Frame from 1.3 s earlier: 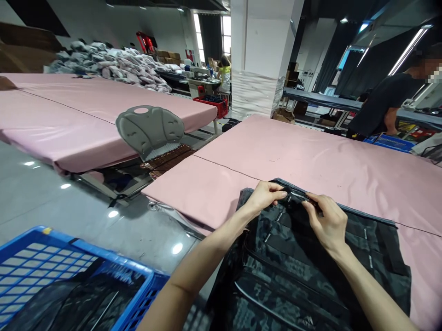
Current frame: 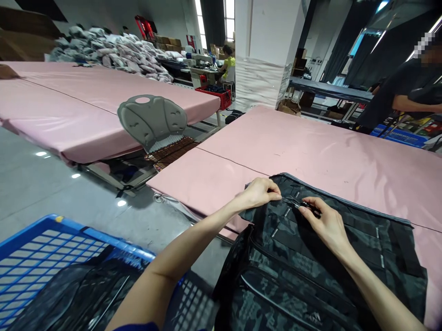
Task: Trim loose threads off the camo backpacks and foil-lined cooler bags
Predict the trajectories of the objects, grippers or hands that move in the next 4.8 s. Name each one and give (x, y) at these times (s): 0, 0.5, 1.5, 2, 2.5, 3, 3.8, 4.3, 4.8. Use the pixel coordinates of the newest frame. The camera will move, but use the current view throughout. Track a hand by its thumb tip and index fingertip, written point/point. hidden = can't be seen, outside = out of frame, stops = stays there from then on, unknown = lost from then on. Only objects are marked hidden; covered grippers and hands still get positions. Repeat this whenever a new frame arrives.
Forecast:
black camo backpack: (318, 267) (318, 267) (318, 269) (321, 271) (346, 223) (337, 223) (352, 228) (375, 238) (340, 228)
small black thread snips: (306, 206) (296, 204) (327, 186) (298, 161) outside (420, 316) (410, 270) outside (417, 281)
left hand: (281, 196)/(280, 199) (280, 195)/(277, 198) (255, 198)/(258, 202) (243, 255)/(245, 248) (276, 155)/(287, 152) (406, 284)/(403, 270) (378, 242)/(378, 250) (412, 248)/(398, 262) (380, 166)/(399, 150)
right hand: (301, 207)/(302, 201) (293, 206)/(292, 203) (326, 191)/(325, 184) (291, 163)/(294, 172) outside/(416, 292) (401, 303)/(389, 314) (423, 280)/(417, 270) outside/(433, 263) (403, 269)/(400, 281)

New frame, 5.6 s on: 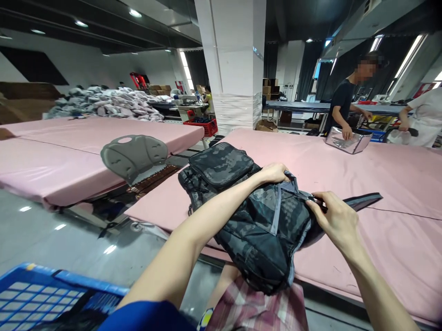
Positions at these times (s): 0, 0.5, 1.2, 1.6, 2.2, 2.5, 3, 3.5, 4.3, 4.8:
black camo backpack: (250, 210) (249, 211) (253, 213) (248, 219) (256, 229) stops
small black thread snips: (314, 200) (310, 194) (329, 208) (312, 196) (296, 193) (296, 192) (299, 193) (298, 192) stops
left hand: (290, 181)/(288, 180) (291, 178)/(288, 177) (271, 237)/(282, 219) (286, 257)/(285, 239) (277, 184)/(272, 181) (273, 196)/(272, 189) (272, 198)/(270, 188) (274, 196)/(269, 201) (271, 185)/(272, 182) (270, 187)/(268, 190)
right hand: (310, 199)/(314, 195) (309, 193)/(308, 193) (321, 210)/(324, 201) (302, 195)/(301, 198) (289, 196)/(292, 194) (290, 196)/(292, 188) (295, 195)/(296, 190) (294, 195)/(293, 193) (292, 194)/(290, 192) (290, 197)/(289, 195)

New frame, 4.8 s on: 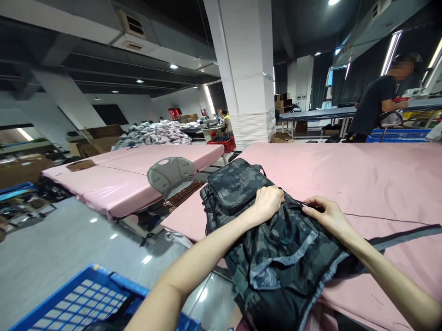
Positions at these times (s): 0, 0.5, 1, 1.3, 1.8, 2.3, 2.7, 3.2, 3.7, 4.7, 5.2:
black camo backpack: (273, 241) (272, 241) (272, 242) (267, 229) (254, 226) (254, 232) (257, 238) (257, 238) (261, 238) (273, 242) (267, 211)
small black thread snips: (308, 205) (296, 203) (302, 197) (313, 194) (346, 238) (364, 267) (389, 291) (400, 297) (415, 305) (430, 244) (277, 165)
left hand: (283, 199)/(281, 201) (279, 196)/(281, 201) (271, 188)/(273, 196) (301, 315)/(293, 263) (292, 248)/(300, 227) (324, 247)/(326, 259) (363, 276)/(361, 289) (374, 282)/(372, 297) (374, 282)/(384, 299) (266, 285)/(271, 286) (259, 165)/(257, 166)
right hand: (304, 209)/(302, 207) (298, 203)/(295, 200) (300, 199)/(300, 199) (311, 196)/(314, 197) (341, 243)/(344, 231) (367, 276)/(364, 264) (391, 303)/(393, 289) (401, 308)/(402, 295) (412, 313)/(410, 300) (429, 269)/(429, 254) (276, 167)/(278, 167)

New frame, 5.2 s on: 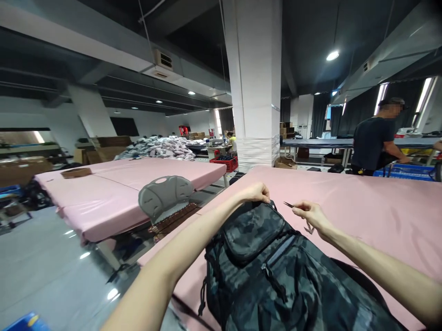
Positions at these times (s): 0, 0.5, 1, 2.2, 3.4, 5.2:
black camo backpack: (280, 276) (277, 270) (287, 287) outside outside (332, 295)
small black thread snips: (293, 207) (274, 202) (327, 230) (331, 284) (326, 284) hidden
left hand: (270, 203)/(267, 204) (267, 198)/(265, 201) (310, 242)/(306, 243) (320, 272)/(313, 271) (317, 266)/(309, 266) (212, 278)/(214, 265)
right hand: (291, 210)/(293, 209) (272, 206)/(272, 205) (326, 232)/(330, 237) (329, 290)/(322, 285) (326, 288)/(322, 289) unknown

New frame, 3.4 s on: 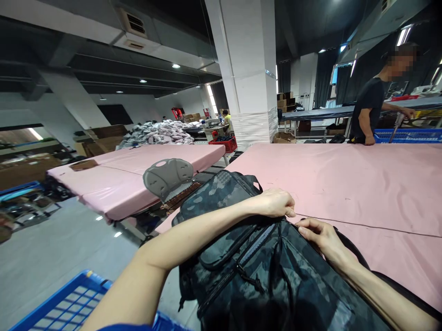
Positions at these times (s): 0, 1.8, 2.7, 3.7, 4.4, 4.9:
black camo backpack: (266, 267) (300, 233) (317, 306) (322, 315) (274, 265) (241, 274)
small black thread snips: (297, 226) hidden outside outside outside (354, 209)
left hand: (292, 215)/(287, 217) (208, 232)/(211, 224) (266, 284)/outside unknown

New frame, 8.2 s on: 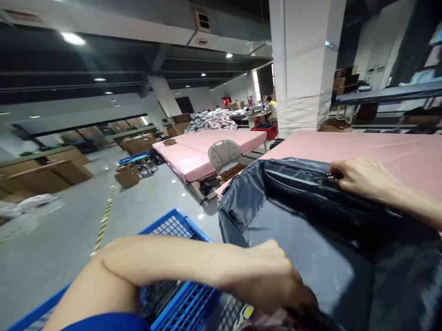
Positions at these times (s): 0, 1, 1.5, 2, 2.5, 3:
black camo backpack: (325, 239) (343, 230) (338, 225) (337, 220) (339, 217) (340, 214)
small black thread snips: (334, 176) (417, 192) (351, 178) (338, 181) stops
left hand: (291, 310)/(304, 313) (284, 185)/(284, 189) (305, 184)/(307, 190) stops
right hand: (342, 177)/(337, 173) (394, 194)/(416, 206) (350, 183)/(346, 172) (342, 181)/(336, 178) (342, 182)/(335, 178) (346, 177)/(338, 180)

